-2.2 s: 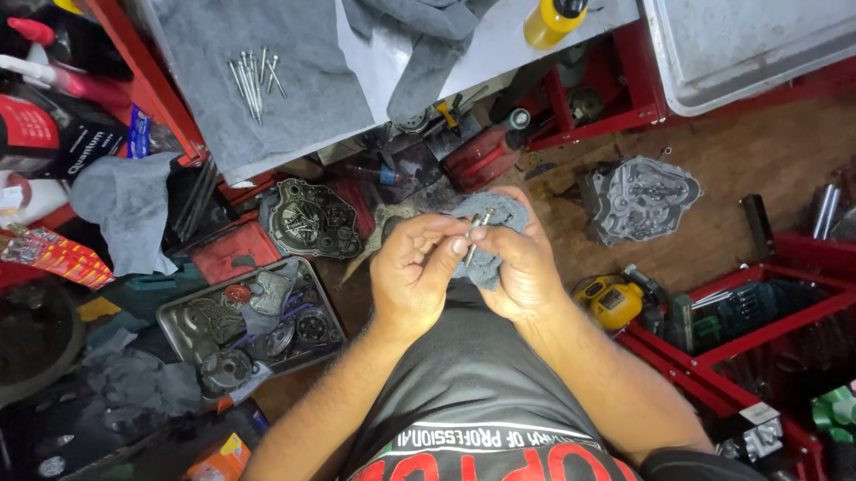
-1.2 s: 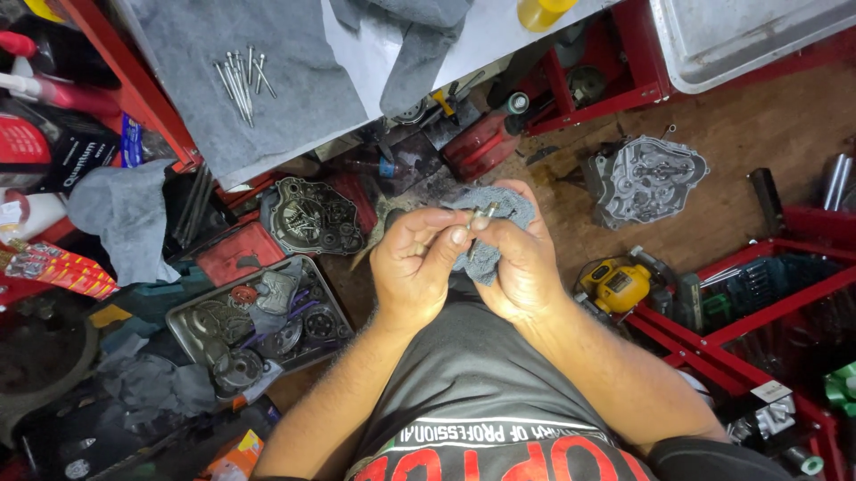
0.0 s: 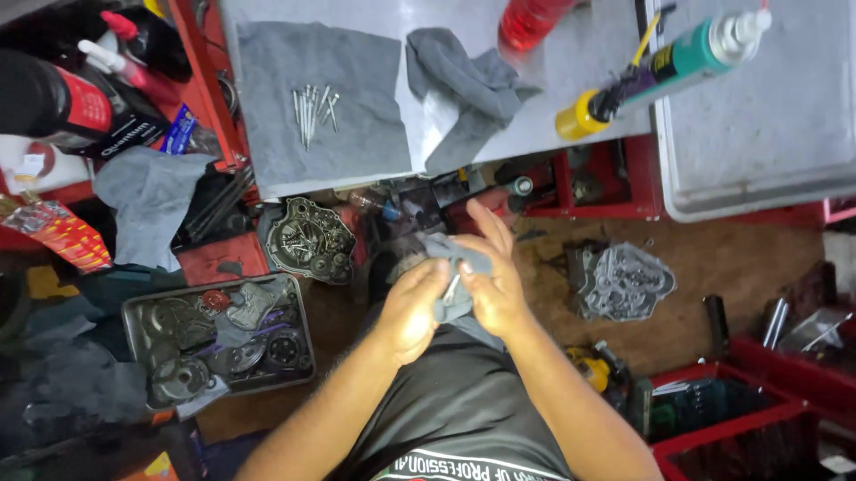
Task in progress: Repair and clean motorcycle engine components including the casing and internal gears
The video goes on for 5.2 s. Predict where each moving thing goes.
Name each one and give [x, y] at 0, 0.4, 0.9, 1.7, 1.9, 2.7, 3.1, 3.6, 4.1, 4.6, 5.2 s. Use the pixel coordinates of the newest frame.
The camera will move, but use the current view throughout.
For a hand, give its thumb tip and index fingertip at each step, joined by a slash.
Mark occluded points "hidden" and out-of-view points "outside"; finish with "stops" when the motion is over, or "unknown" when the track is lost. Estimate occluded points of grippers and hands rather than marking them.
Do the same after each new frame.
light blue-gray wiping rag: [455, 274] [441, 122] [453, 88] [473, 42] [447, 74] [398, 168] [509, 247] [657, 346] [656, 328] [566, 255] [560, 252]
dark gray rag: [465, 91] [465, 91] [465, 91] [397, 76] [424, 95] [424, 95] [424, 95] hidden hidden hidden hidden
long steel bolt: [453, 285] hidden hidden [436, 80] hidden hidden hidden hidden hidden [626, 323] [621, 309]
left hand: [447, 268]/[458, 270] [432, 138]/[424, 144] [394, 67]/[384, 56] [429, 34]/[457, 49] [446, 74]/[446, 95] [392, 194]/[396, 177] [482, 240]/[482, 269] [634, 362]/[629, 372] [648, 350]/[644, 349] [558, 250]/[553, 255] [552, 247]/[551, 248]
right hand: [463, 264]/[449, 237] [441, 145]/[447, 129] [457, 113]/[472, 82] [483, 78]/[492, 52] [428, 133]/[430, 108] [438, 196]/[442, 190] [532, 264]/[541, 249] [677, 372]/[679, 356] [670, 354]/[671, 354] [627, 321]/[632, 321] [628, 315]/[636, 317]

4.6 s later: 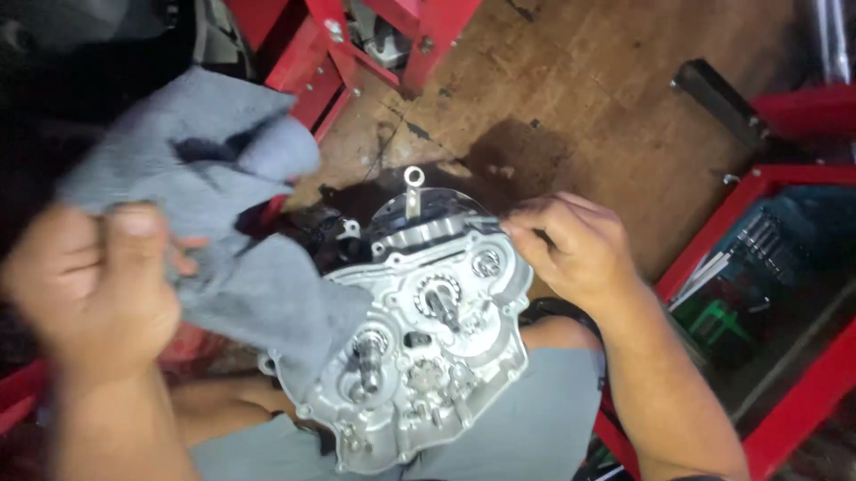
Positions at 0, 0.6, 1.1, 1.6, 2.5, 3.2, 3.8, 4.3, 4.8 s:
light blue-gray wiping rag: [214, 200] [140, 231] [149, 216] [174, 203] [259, 230] [292, 205] [273, 229] [249, 243] [234, 243]
long steel bolt: [515, 227] [464, 226] [488, 222] hidden hidden hidden hidden hidden hidden
left hand: [146, 219]/[151, 244] [73, 253]/[88, 249] [78, 239]/[68, 224] [154, 238]/[145, 218] [220, 220]/[251, 245] [271, 187]/[252, 245] [270, 240]/[267, 189] [230, 239]/[249, 248] [187, 213]/[207, 242]
right hand: [510, 228]/[519, 226] [487, 235]/[502, 236] [520, 222]/[528, 217] [498, 219]/[494, 166] [302, 274]/[282, 194] [312, 229]/[341, 194] [364, 173]/[381, 149] [331, 186]/[354, 186] [337, 206]/[341, 186]

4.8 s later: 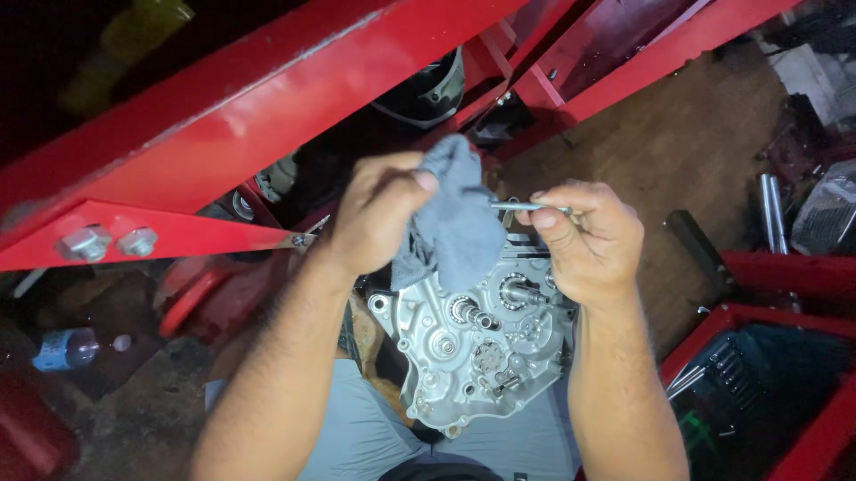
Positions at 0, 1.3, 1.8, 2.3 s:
light blue-gray wiping rag: [452, 216] [430, 188] hidden hidden
left hand: [433, 183]/[424, 212] [362, 173]/[380, 134] unknown
right hand: [537, 212]/[536, 201] [603, 266]/[610, 213] [568, 296]/[600, 289] [658, 298]/[691, 286]

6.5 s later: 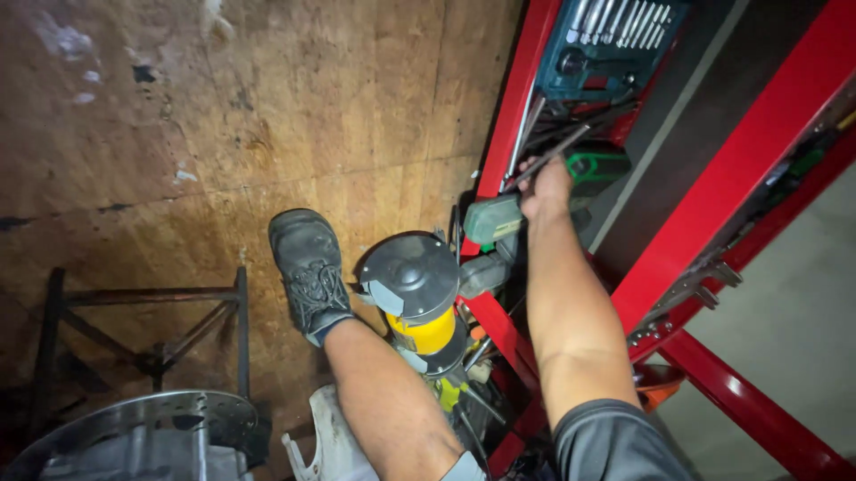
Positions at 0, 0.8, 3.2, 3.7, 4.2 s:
silver engine crankcase: [140, 448] [140, 448] [140, 448] [140, 448] outside
T-handle socket wrench: [548, 156] [596, 471] hidden hidden hidden
right hand: [553, 151]/[539, 155] outside unknown

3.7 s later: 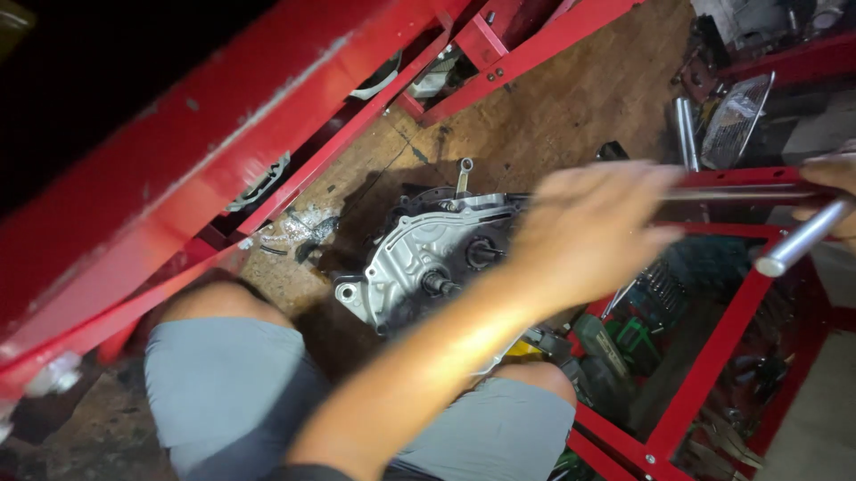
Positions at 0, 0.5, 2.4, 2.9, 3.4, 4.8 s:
silver engine crankcase: [435, 267] [474, 295] [507, 295] [507, 295] [507, 295] [477, 287]
T-handle socket wrench: [709, 195] [699, 221] [697, 156] [673, 173] [658, 192] [691, 198]
left hand: [654, 229]/[654, 176] [456, 242]/[455, 204] [624, 175]/[593, 175] [628, 183]/[594, 184] [634, 198]/[591, 195] [409, 230]/[422, 201]

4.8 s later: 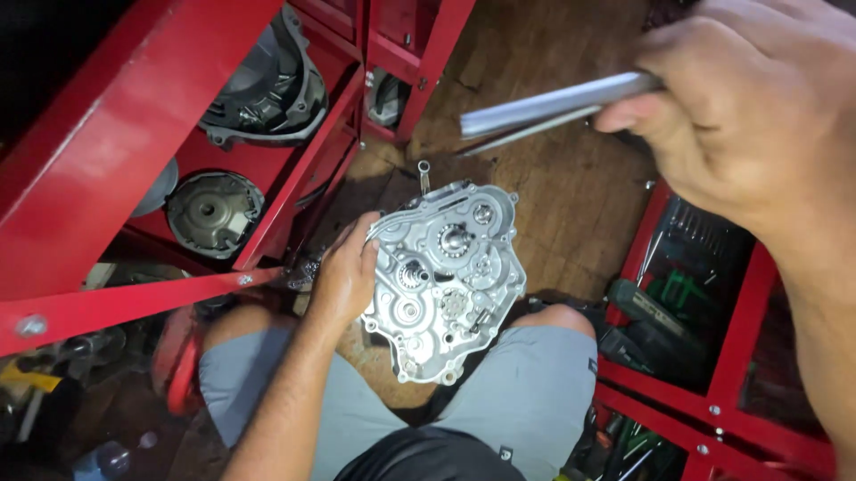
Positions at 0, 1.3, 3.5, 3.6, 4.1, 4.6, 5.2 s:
silver engine crankcase: [441, 281] [439, 273] [504, 267] [493, 279] [500, 258] [484, 268] [477, 278]
T-handle socket wrench: [562, 118] [605, 122] hidden hidden hidden hidden hidden
left hand: [371, 247]/[374, 216] [383, 234]/[385, 205] [420, 231]/[418, 196] [413, 241]/[387, 188] [367, 244]/[387, 258] [370, 264]/[388, 281] [372, 271]/[388, 282]
right hand: [576, 102]/[657, 82] [699, 98]/[698, 69] [818, 355]/[833, 326] [670, 361]/[684, 333] [430, 323]/[447, 318] [423, 321]/[431, 327] [397, 341]/[419, 315]

